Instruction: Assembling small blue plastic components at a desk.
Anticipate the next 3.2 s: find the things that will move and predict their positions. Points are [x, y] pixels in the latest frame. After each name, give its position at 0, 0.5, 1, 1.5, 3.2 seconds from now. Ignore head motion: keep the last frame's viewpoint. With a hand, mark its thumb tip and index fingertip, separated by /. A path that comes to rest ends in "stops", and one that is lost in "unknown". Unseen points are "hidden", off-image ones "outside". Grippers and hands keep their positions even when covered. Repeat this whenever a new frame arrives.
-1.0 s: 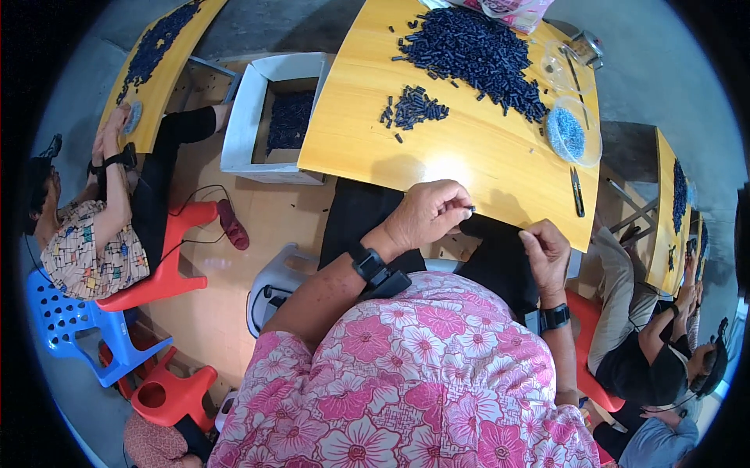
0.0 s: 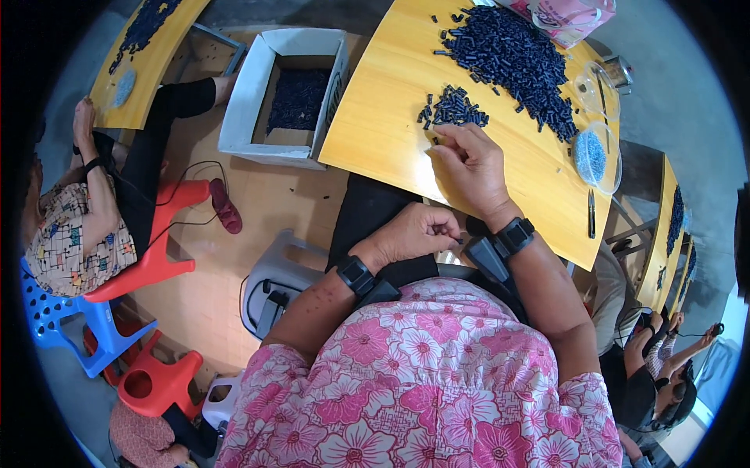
small dark blue plastic piece with light tip: [458, 241] [449, 238] [486, 226] [531, 246] [526, 230]
small dark blue plastic tube: [435, 140] [473, 171] [511, 205] [545, 239] [539, 232]
left hand: [452, 245]/[454, 240] [444, 241]/[444, 239] [480, 234]/[481, 230] [525, 251]/[525, 247] [520, 235]/[518, 234]
right hand: [439, 151]/[438, 138] [457, 170]/[458, 157] [516, 196]/[512, 187] [543, 238]/[538, 223] [538, 231]/[535, 218]

